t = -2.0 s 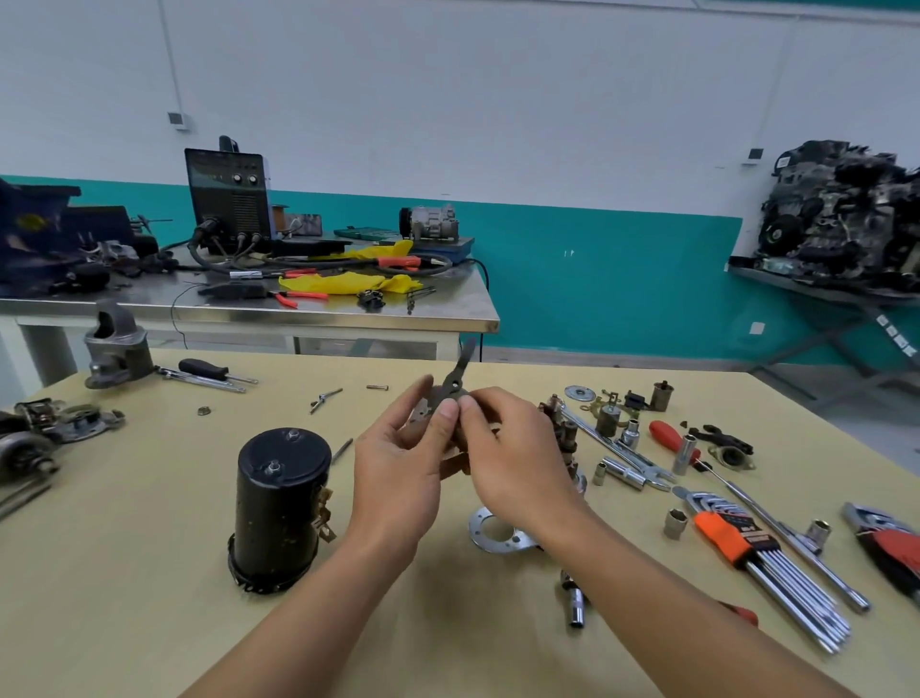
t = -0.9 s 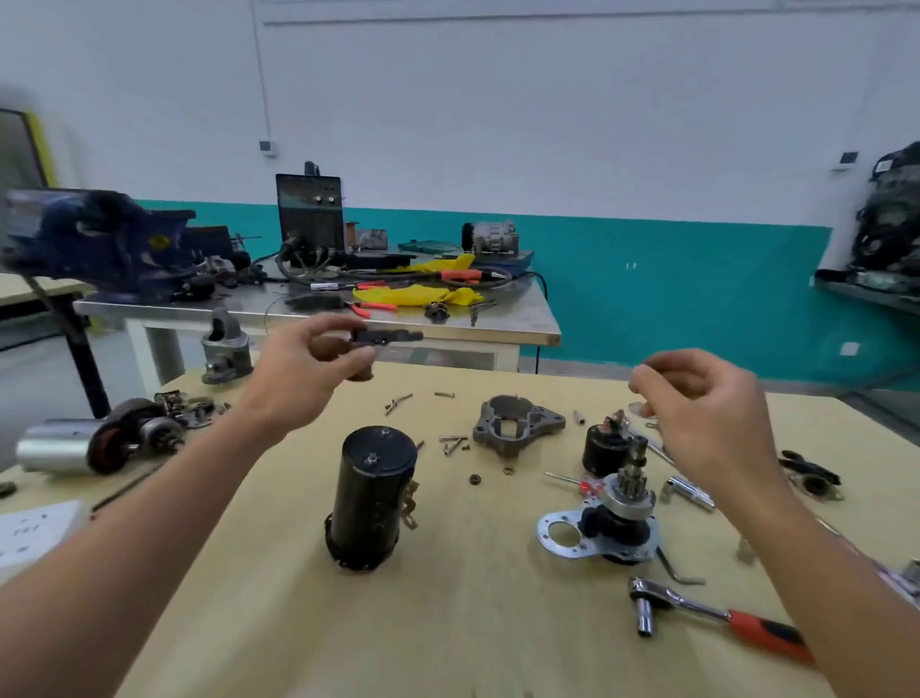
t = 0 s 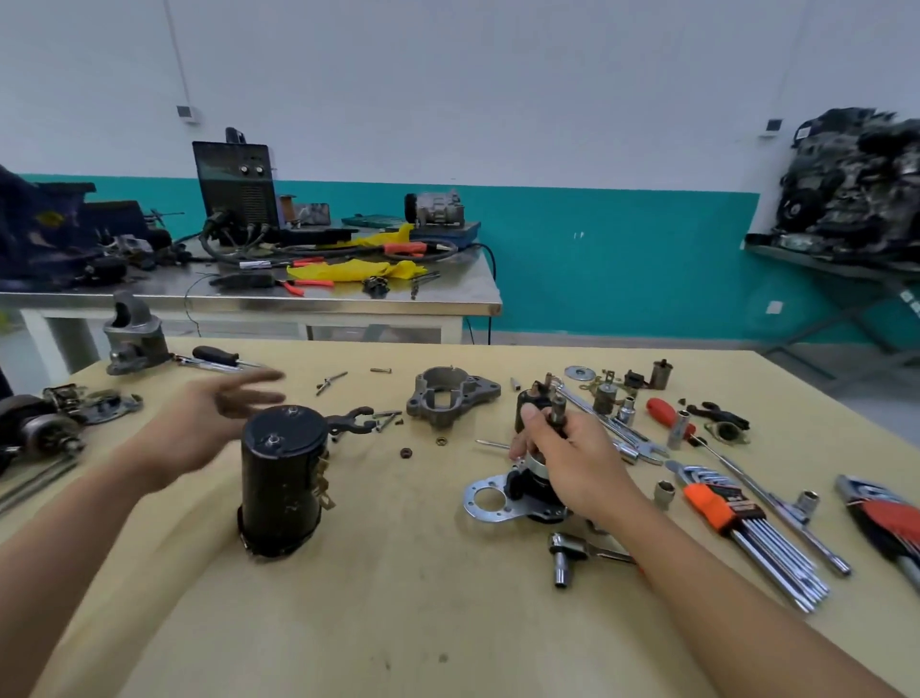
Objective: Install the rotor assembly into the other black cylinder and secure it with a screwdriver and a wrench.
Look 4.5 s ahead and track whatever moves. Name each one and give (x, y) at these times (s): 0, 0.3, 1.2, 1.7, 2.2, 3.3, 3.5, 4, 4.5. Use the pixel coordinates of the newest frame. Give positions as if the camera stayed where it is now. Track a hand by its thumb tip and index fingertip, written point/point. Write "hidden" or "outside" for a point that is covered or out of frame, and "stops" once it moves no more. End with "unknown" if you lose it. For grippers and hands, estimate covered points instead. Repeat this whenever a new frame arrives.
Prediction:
rotor assembly with pinion and mounting plate: (535, 481) (575, 433) (710, 405) (565, 461) (515, 446) (505, 452) (490, 451) (459, 451) (459, 453)
small black solenoid cylinder: (532, 407) (532, 407) (547, 364) (460, 483) (454, 492) (444, 492) (437, 488) stops
left hand: (261, 438)/(287, 384) (402, 311)/(404, 275) (548, 392)/(541, 355) (496, 516)/(485, 458) (482, 521)/(480, 461) (506, 517)/(471, 466) (489, 500)/(460, 466) stops
right hand: (525, 401)/(516, 453) (604, 351)/(564, 404) (734, 363)/(684, 393) (579, 354)/(534, 414) (583, 374)/(535, 427) (544, 402)/(509, 445) (538, 388)/(522, 421) (400, 420)/(395, 411) (395, 394)/(404, 393)

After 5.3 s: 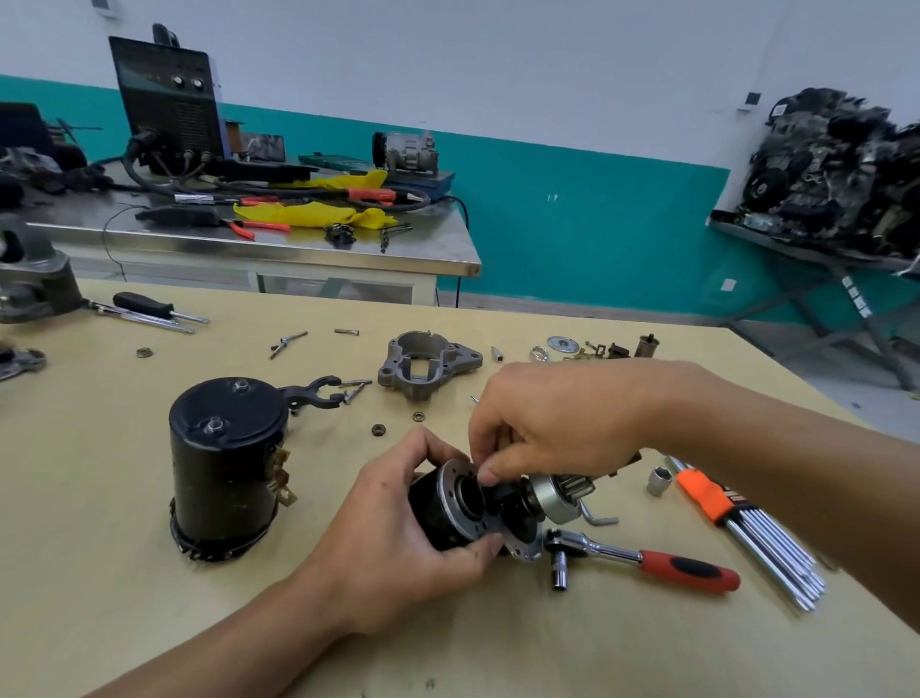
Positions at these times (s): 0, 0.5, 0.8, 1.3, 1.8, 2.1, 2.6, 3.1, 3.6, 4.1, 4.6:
rotor assembly with pinion and mounting plate: (530, 501) (535, 505) (534, 502) (527, 499) (528, 499) (529, 500) (528, 501) (518, 501) (503, 506) (500, 512) (500, 527)
small black solenoid cylinder: (438, 507) (441, 511) (439, 509) (427, 495) (426, 500) (430, 495) (428, 495) (423, 489) (415, 491) (415, 490) (421, 502)
left hand: (502, 542)/(468, 471) (503, 549)/(470, 482) (500, 542)/(471, 476) (505, 546)/(469, 467) (509, 555)/(462, 471) (517, 539)/(478, 456) (490, 517)/(475, 456) (488, 518)/(465, 451) (484, 520)/(458, 451) (495, 535)/(470, 460) (496, 550)/(480, 465)
right hand: (471, 470)/(479, 473) (477, 466)/(487, 478) (471, 466)/(470, 464) (474, 456)/(462, 458) (469, 459)/(460, 461) (471, 452)/(463, 460) (470, 458)/(464, 456) (466, 454)/(461, 458) (454, 452)/(454, 462) (447, 450)/(463, 466) (454, 464)/(470, 472)

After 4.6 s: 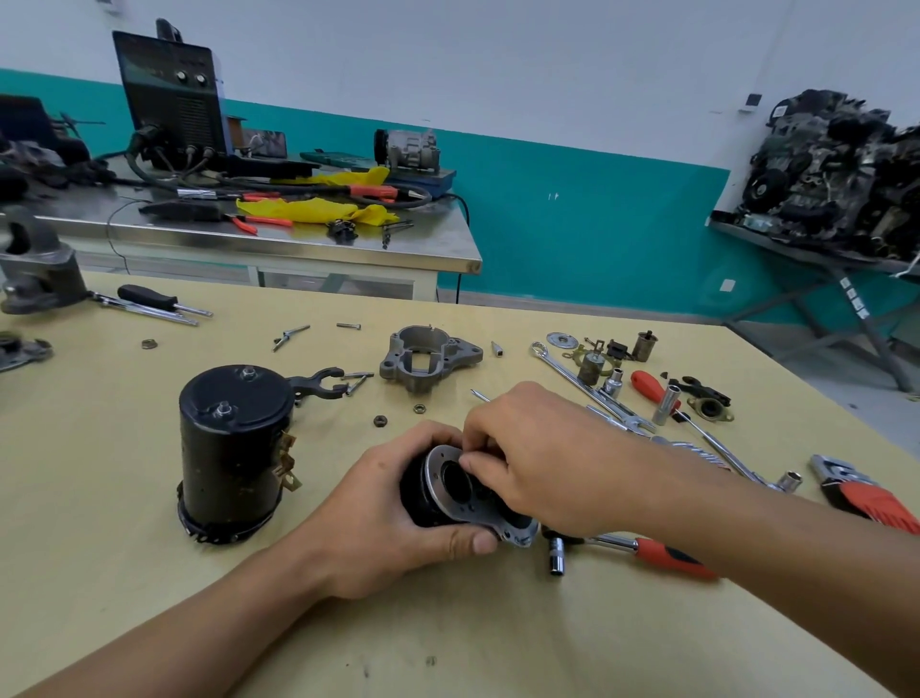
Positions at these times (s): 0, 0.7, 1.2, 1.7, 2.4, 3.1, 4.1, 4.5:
left hand: (496, 534)/(481, 452) (501, 530)/(470, 450) (502, 531)/(479, 451) (506, 537)/(479, 452) (499, 513)/(483, 447) (491, 509)/(471, 450) (490, 508)/(469, 448) (488, 516)/(467, 450)
right hand: (456, 451)/(471, 460) (459, 448)/(473, 461) (459, 461)/(482, 467) (465, 454)/(476, 462) (471, 453)/(489, 467) (473, 455)/(486, 467) (461, 445)/(495, 471) (465, 453)/(485, 471)

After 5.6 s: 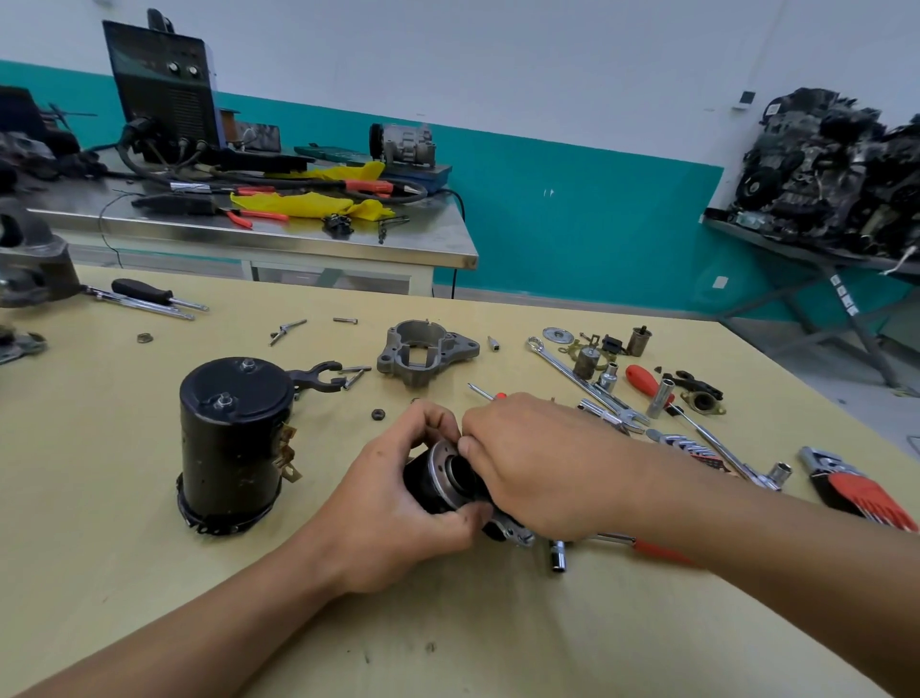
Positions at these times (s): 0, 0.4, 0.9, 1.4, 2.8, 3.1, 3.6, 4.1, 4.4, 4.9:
rotor assembly with pinion and mounting plate: (502, 520) (506, 507) (509, 502) (508, 509) (506, 504) (508, 506) (505, 514) (504, 518) (507, 508) (511, 467)
left hand: (487, 512)/(466, 445) (490, 516)/(460, 451) (490, 507)/(463, 448) (485, 518)/(464, 454) (488, 515)/(465, 452) (491, 513)/(464, 447) (491, 507)/(458, 442) (495, 505)/(461, 439) (493, 506)/(460, 450) (479, 483)/(443, 436)
right hand: (467, 452)/(491, 468) (459, 439)/(487, 464) (472, 436)/(482, 454) (469, 455)/(464, 466) (467, 444)/(482, 475) (465, 438)/(486, 467) (461, 436)/(480, 456) (469, 436)/(485, 467) (469, 444)/(492, 470) (380, 353)/(386, 354)

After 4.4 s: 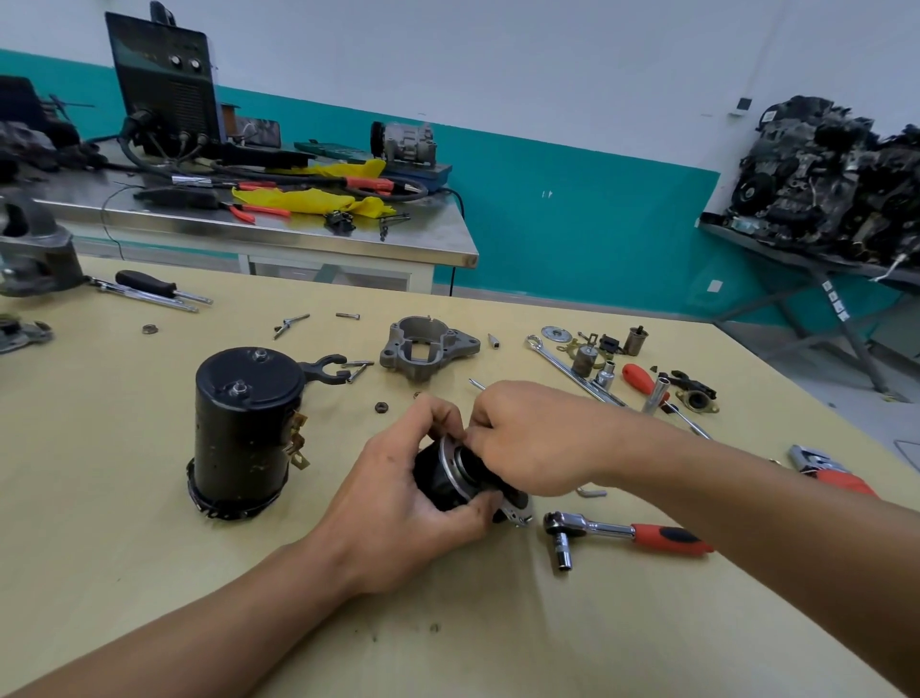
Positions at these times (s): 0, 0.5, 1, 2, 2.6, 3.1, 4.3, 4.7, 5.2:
rotor assembly with pinion and mounting plate: (509, 495) (512, 457) (491, 456) (489, 460) (479, 468) (482, 461) (480, 467) stops
small black solenoid cylinder: (437, 474) (432, 455) (428, 446) (437, 470) (436, 469) (433, 464) (435, 470) stops
small metal screw: (361, 370) (361, 370) (390, 387) (455, 424) (446, 439) (448, 425) hidden hidden hidden
left hand: (495, 493)/(465, 440) (482, 472)/(448, 427) (477, 463)/(439, 422) (437, 410)/(445, 425) (434, 408)/(444, 420) (427, 401)/(439, 411) (431, 408)/(439, 420) stops
right hand: (472, 435)/(494, 460) (385, 347)/(389, 348) (337, 366)/(354, 356) (462, 417)/(474, 432) (457, 433)/(455, 440) (456, 419)/(460, 437) (471, 432)/(467, 447) (463, 427)/(456, 436) (464, 436)/(459, 446)

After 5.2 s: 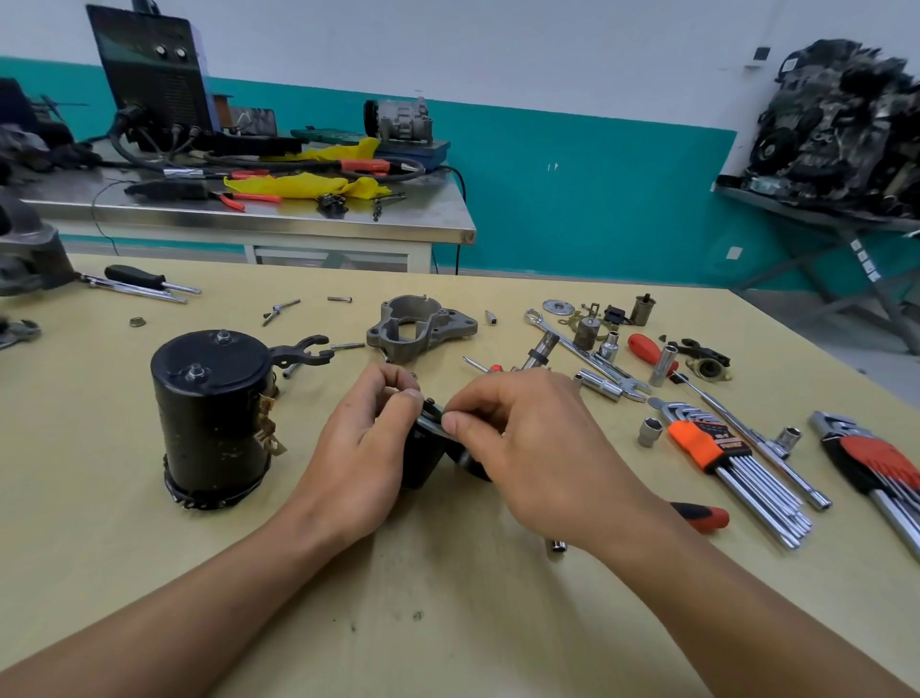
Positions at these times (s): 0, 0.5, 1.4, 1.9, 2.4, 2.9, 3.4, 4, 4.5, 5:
rotor assembly with pinion and mounting plate: (464, 450) (457, 450) (465, 457) (469, 458) (463, 456) (471, 406) stops
small black solenoid cylinder: (420, 455) (422, 461) (422, 463) (422, 464) (422, 464) (397, 442) stops
stubby screwdriver with clear red handle: (493, 370) (493, 370) (493, 370) (493, 370) (493, 370) (512, 386) (520, 289) (479, 342) (471, 349) (471, 349)
left hand: (413, 391)/(422, 399) (417, 400)/(427, 400) (414, 400)/(426, 402) (414, 400)/(427, 400) (414, 400)/(426, 402) (380, 383)/(397, 387) stops
right hand: (447, 414)/(442, 425) (440, 409)/(455, 434) (442, 418)/(454, 444) (449, 419)/(452, 439) (429, 408)/(475, 453) (502, 372)/(512, 346) (520, 291)/(523, 280) (493, 340)/(468, 326) stops

